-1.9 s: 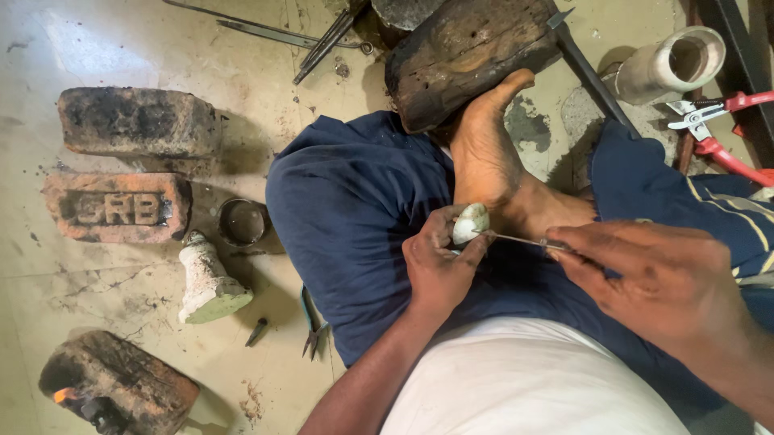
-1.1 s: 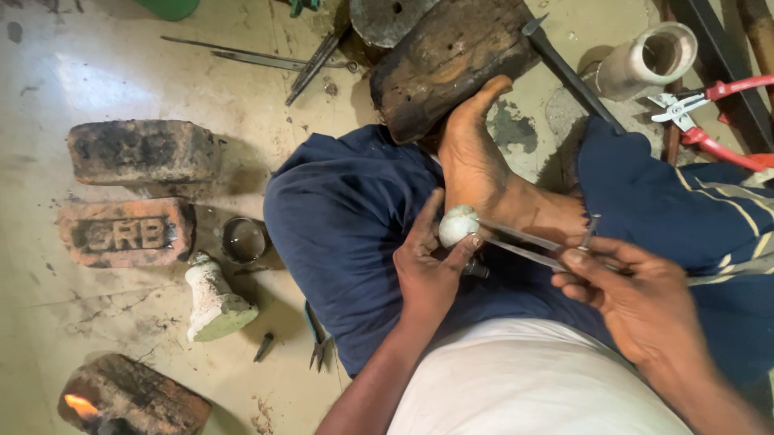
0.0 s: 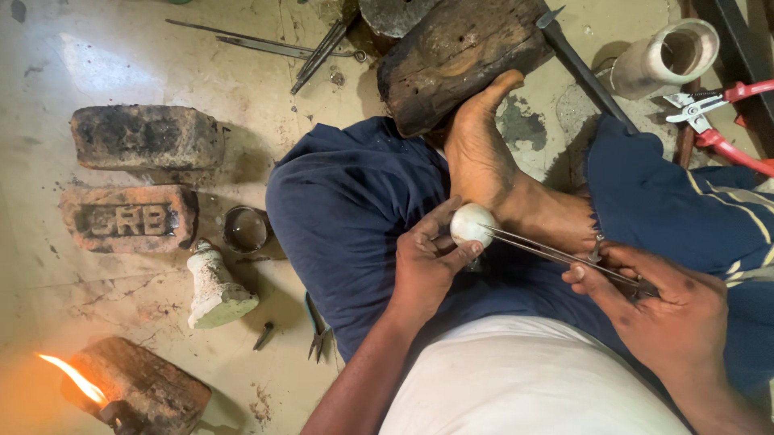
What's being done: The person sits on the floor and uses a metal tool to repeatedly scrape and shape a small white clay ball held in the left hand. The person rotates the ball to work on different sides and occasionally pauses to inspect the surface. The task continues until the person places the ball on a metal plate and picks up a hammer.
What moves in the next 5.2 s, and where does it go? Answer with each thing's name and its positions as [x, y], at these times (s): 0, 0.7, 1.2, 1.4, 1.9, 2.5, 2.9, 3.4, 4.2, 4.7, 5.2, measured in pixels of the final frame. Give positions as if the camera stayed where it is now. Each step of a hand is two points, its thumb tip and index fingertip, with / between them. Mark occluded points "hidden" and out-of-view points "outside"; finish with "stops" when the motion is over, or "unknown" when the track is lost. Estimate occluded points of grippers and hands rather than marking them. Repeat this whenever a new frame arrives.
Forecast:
small white rounded ball: [472, 225] [472, 221] [474, 221] [473, 215] [473, 208] [471, 210] [475, 211] [456, 207] [456, 213] stops
metal divider compass with screw: [571, 260] [568, 256] [569, 255] [565, 247] [529, 231] [557, 209] [572, 242] [579, 241] [551, 244] [537, 238] [564, 224]
left hand: [481, 243]/[460, 198] [480, 238]/[462, 196] [486, 238]/[465, 193] [492, 235]/[468, 189] [494, 217]/[465, 167] [493, 221]/[470, 168] [495, 221]/[472, 175] [468, 218]/[440, 175] [477, 224]/[456, 186] [475, 227]/[459, 184] [484, 225]/[463, 191]
right hand: [587, 270]/[599, 248] [589, 265]/[596, 247] [583, 263]/[600, 240] [573, 256]/[590, 232] [556, 268]/[538, 236] [569, 210]/[583, 172] [586, 244]/[588, 235] [600, 252]/[609, 228] [568, 255]/[578, 234] [544, 252]/[552, 221] [577, 226]/[585, 208]

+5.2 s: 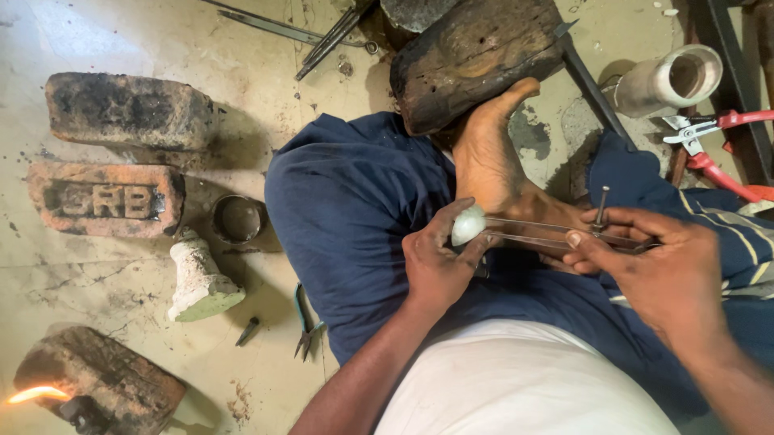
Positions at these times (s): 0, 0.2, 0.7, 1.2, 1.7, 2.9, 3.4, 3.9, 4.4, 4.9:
small white rounded ball: [468, 224] [469, 225] [473, 217] [476, 229] [478, 228] [479, 229] [480, 227] [478, 228] [477, 222] [478, 239]
metal divider compass with screw: [568, 237] [558, 256] [604, 255] [576, 270] [574, 271] [556, 265] [541, 259] [570, 260] [602, 260] [576, 280]
left hand: [490, 234]/[471, 199] [488, 235]/[469, 202] [478, 227]/[455, 191] [488, 249]/[464, 202] [492, 244]/[472, 206] [499, 234]/[476, 210] [498, 235]/[476, 211] [499, 233]/[477, 211] [484, 229]/[456, 197] [488, 254]/[473, 215]
right hand: [581, 240]/[590, 222] [569, 260]/[565, 252] [631, 266]/[640, 246] [593, 281]/[603, 263] [588, 281]/[599, 263] [570, 281]/[572, 259] [574, 303]/[552, 268] [582, 262]/[584, 250] [624, 266]/[629, 247] [587, 290]/[603, 274]

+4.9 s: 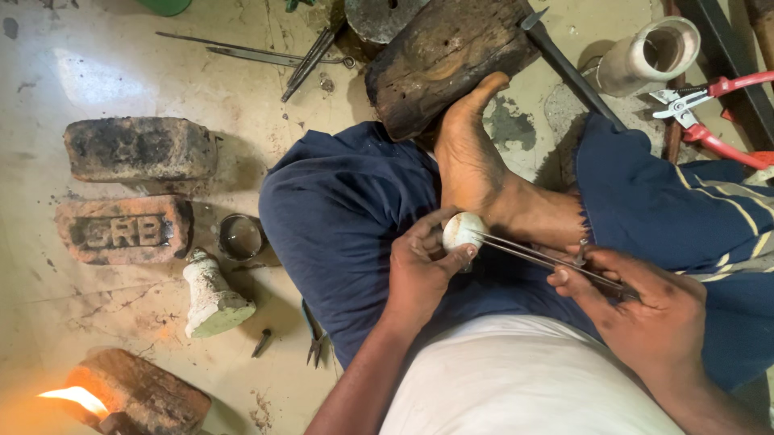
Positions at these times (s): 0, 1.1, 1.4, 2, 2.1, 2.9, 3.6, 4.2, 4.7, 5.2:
small white rounded ball: [463, 233] [465, 228] [463, 228] [463, 225] [463, 226] [461, 218] stops
metal divider compass with screw: [560, 265] [553, 262] [547, 258] [532, 243] [551, 235] [582, 242] [553, 249] [526, 245] [512, 239] [545, 212]
left hand: [473, 247]/[456, 210] [475, 246]/[459, 209] [485, 242]/[460, 210] [486, 234]/[462, 208] [486, 234]/[464, 210] [463, 227]/[442, 198] [479, 230]/[450, 195] [477, 223]/[454, 198] stops
right hand: [571, 273]/[586, 256] [568, 273]/[580, 255] [558, 269]/[576, 246] [552, 260]/[553, 234] [566, 237]/[572, 213] [607, 247]/[613, 229] [565, 258]/[580, 242] [541, 260]/[543, 237] [554, 280]/[520, 249] [560, 214]/[572, 179]

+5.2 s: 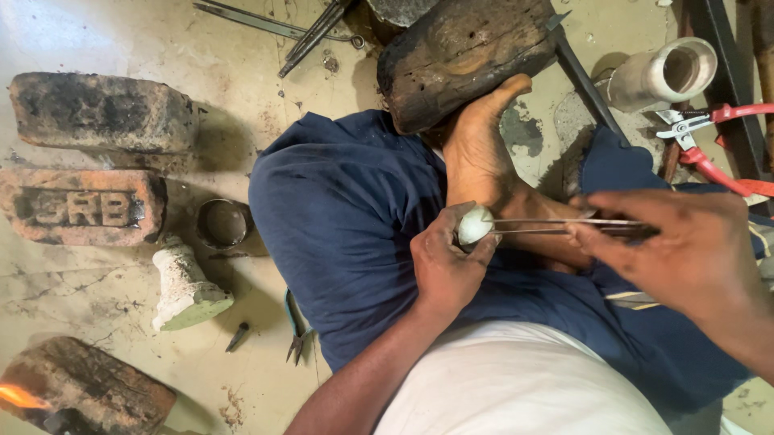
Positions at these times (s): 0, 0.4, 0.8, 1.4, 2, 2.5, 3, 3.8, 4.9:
metal divider compass with screw: [571, 226] [564, 255] [640, 246] [596, 258] [584, 257] [581, 255] [580, 248] [584, 248] [590, 242]
left hand: [494, 231]/[473, 203] [494, 237]/[471, 209] [481, 252]/[463, 212] [476, 227]/[450, 197] [488, 232]/[478, 200] [497, 227]/[472, 198] [496, 222]/[477, 200] [499, 224]/[480, 201] [500, 224]/[483, 201]
right hand: [587, 230]/[603, 194] [582, 259]/[582, 248] [662, 253]/[658, 247] [635, 264]/[634, 249] [600, 257]/[613, 252] [592, 255]/[613, 254] [597, 245]/[617, 244] [595, 246]/[614, 238] [603, 233]/[619, 227]

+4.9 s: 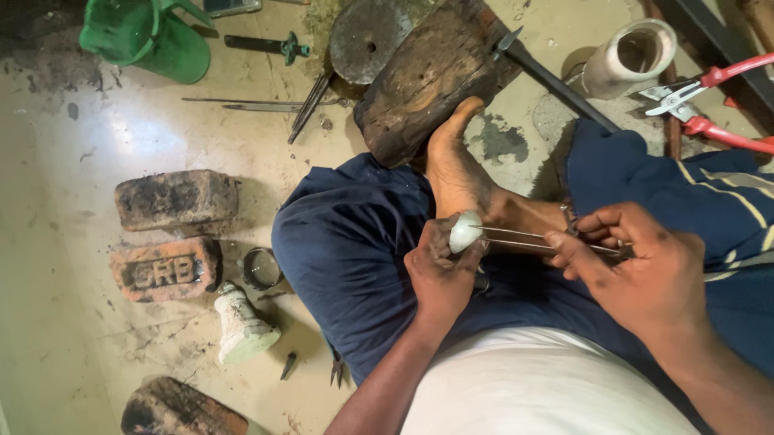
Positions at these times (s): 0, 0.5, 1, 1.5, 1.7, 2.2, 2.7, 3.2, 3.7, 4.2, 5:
right hand: [561, 232]/[582, 224] [562, 235]/[568, 227] [571, 236]/[569, 218] [559, 236]/[583, 219] [567, 234]/[564, 221] [558, 244]/[570, 217] [553, 240]/[583, 217] [559, 238]/[562, 224] [555, 237]/[559, 226] [546, 253]/[562, 226] [542, 254]/[558, 217]

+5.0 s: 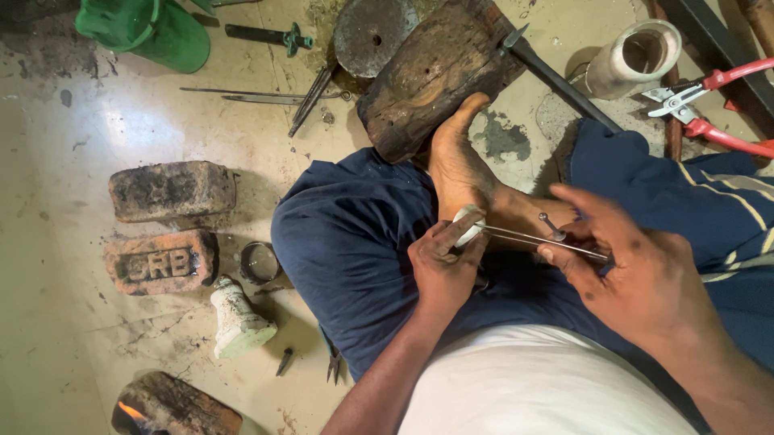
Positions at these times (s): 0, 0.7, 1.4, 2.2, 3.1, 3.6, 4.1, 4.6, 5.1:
small white rounded ball: [468, 225] [469, 229] [471, 228] [442, 229] [450, 229] [450, 231] [453, 230] [455, 232] [455, 219]
metal divider compass with screw: [551, 243] [541, 246] [562, 249] [549, 255] [539, 261] [524, 251] [513, 251] [546, 248] [591, 237]
left hand: [481, 236]/[477, 211] [484, 236]/[468, 209] [486, 241]/[464, 206] [457, 241]/[432, 207] [467, 243]/[444, 210] [466, 235]/[447, 210] [463, 244]/[450, 209] [473, 239]/[452, 210] [463, 223]/[442, 208]
right hand: [550, 251]/[566, 214] [539, 260]/[540, 234] [580, 249]/[574, 244] [574, 271]/[581, 246] [553, 272]/[563, 248] [536, 264]/[540, 237] [529, 266]/[528, 244] [562, 246]/[558, 239] [618, 242]/[619, 221]

